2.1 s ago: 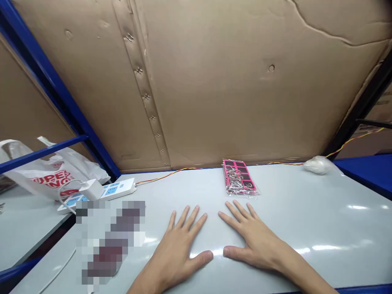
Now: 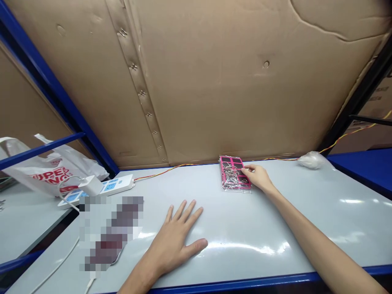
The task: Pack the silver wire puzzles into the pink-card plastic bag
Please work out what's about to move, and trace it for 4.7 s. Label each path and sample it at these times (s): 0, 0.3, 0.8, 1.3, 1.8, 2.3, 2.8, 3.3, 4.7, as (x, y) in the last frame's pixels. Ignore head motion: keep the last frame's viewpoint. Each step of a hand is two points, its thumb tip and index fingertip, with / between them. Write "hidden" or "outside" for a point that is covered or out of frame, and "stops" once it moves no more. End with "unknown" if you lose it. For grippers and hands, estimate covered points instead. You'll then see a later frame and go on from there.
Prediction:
pink card with black labels: (235, 173) (233, 176) (233, 180) (215, 213) (212, 216) (210, 214) (207, 212) (205, 215) (197, 222)
clear plastic bag: (235, 175) (233, 177) (234, 182) (217, 216) (213, 219) (211, 218) (209, 215) (208, 216) (201, 229)
bunch of silver wire puzzles: (231, 176) (229, 181) (230, 186) (209, 222) (207, 228) (202, 224) (200, 223) (199, 226) (193, 236)
right hand: (242, 169)/(243, 169) (240, 172)/(241, 170) (240, 175)/(242, 176) (223, 205)/(233, 205) (220, 208)/(227, 208) (216, 206)/(208, 203) (220, 203)/(219, 201) (228, 202)/(223, 197) (200, 254)/(185, 247)

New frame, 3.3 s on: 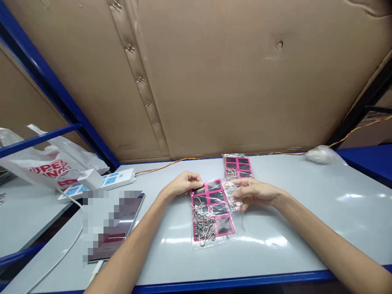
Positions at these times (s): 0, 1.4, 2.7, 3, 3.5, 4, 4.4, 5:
pink card with black labels: (211, 210) (203, 218) (201, 209) (196, 204) (199, 194) (214, 176) (214, 178) (217, 179)
clear plastic bag: (215, 212) (207, 225) (205, 211) (199, 208) (201, 196) (216, 177) (208, 178) (178, 177)
bunch of silver wire puzzles: (203, 221) (198, 232) (234, 222) stops
left hand: (207, 184)/(201, 189) (207, 191)/(203, 194) (200, 181)/(195, 186) (196, 177)/(192, 183) (194, 169)/(191, 177) (204, 172)/(201, 161) (198, 176)/(199, 174) (182, 174)/(183, 168)
right hand: (234, 196)/(228, 191) (205, 250)/(189, 242) (229, 230)/(217, 207) (230, 231)/(217, 206) (214, 188)/(220, 193) (223, 176)/(234, 182) stops

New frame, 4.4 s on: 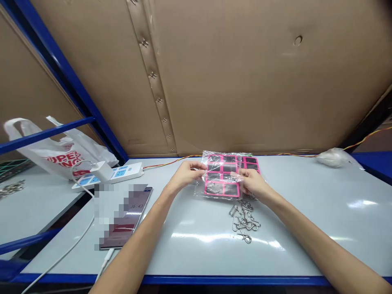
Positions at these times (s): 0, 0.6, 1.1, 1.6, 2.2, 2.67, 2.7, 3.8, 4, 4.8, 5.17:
pink card with black labels: (222, 176) (224, 177) (214, 172) stops
clear plastic bag: (216, 175) (184, 173) (184, 174) (184, 173) (186, 168) stops
pink card with black labels: (250, 164) (250, 164) (250, 164) (250, 164) (250, 164) (250, 164) (250, 164) (243, 168) (243, 168) (233, 174) (229, 179)
clear plastic bag: (251, 164) (251, 164) (251, 164) (251, 164) (251, 164) (251, 164) (251, 164) (243, 169) (243, 170) (230, 177) (228, 182)
bunch of silver wire puzzles: (241, 177) (241, 177) (241, 177) (241, 177) (241, 177) (241, 177) (241, 177) (240, 175) (240, 176) (216, 187) (212, 195)
left hand: (206, 173)/(207, 171) (189, 171)/(190, 164) (189, 174)/(191, 170) (189, 175)/(191, 169) (199, 199)/(204, 193) (199, 220)/(204, 200) (198, 219)/(204, 200) (192, 218)/(199, 208) (192, 217)/(199, 207) (197, 189)/(201, 188) (212, 165)/(204, 174)
right hand: (230, 173)/(243, 182) (231, 174)/(242, 182) (221, 168)/(225, 167) (204, 186)/(206, 178) (220, 216)/(217, 196) (221, 217)/(217, 196) (217, 218)/(214, 197) (251, 162)/(251, 165) (249, 166)/(252, 169) (230, 172)/(229, 167) (225, 178)/(223, 171)

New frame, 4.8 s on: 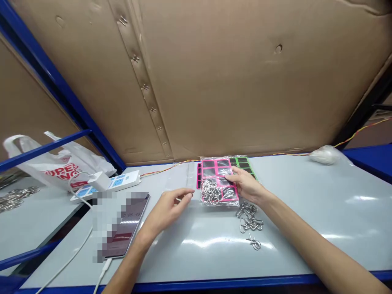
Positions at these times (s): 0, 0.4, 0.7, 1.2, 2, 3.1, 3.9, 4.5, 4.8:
pink card with black labels: (219, 180) (214, 186) (214, 190) (211, 189) (206, 193) (207, 196) (205, 192) (206, 183) (209, 181)
clear plastic bag: (219, 182) (214, 188) (214, 193) (212, 191) (209, 195) (209, 198) (206, 193) (209, 184) (211, 183)
bunch of silver wire puzzles: (211, 191) (206, 199) (205, 203) (204, 202) (198, 204) (222, 208) (237, 217) (233, 222) (233, 222)
left hand: (192, 194)/(196, 193) (206, 170)/(199, 179) (207, 174)/(202, 181) (203, 175)/(201, 181) (204, 176)/(200, 184) (205, 178)/(199, 186) (201, 172)/(194, 181) (197, 165)/(194, 175) (197, 166)/(195, 175)
right hand: (223, 176)/(223, 171) (219, 182)/(217, 175) (218, 187)/(215, 181) (221, 180)/(231, 182) (210, 212)/(205, 204) (219, 211)/(207, 210) (237, 221)/(225, 203) (215, 178)/(221, 178) (218, 180)/(226, 183)

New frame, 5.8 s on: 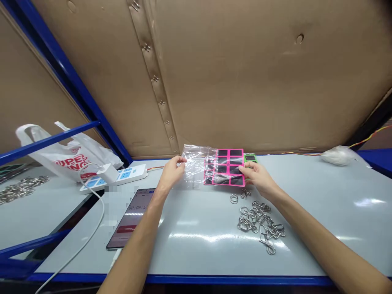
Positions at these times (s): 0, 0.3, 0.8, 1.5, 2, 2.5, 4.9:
pink card with black labels: (228, 167) (229, 167) (224, 173) (215, 172) (221, 169) stops
clear plastic bag: (199, 165) (185, 170) (188, 172) (188, 172) (185, 173) stops
bagged green card with wire puzzles: (250, 159) (250, 159) (250, 159) (250, 159) (250, 159) (250, 159) (225, 193)
left hand: (185, 165)/(187, 163) (179, 170)/(177, 169) (195, 170)/(195, 169) (197, 171)/(199, 171) (199, 196)/(203, 195) unknown
right hand: (237, 166)/(244, 171) (238, 166)/(244, 172) (232, 168)/(239, 175) (217, 175)/(218, 177) (207, 216)/(206, 198) unknown

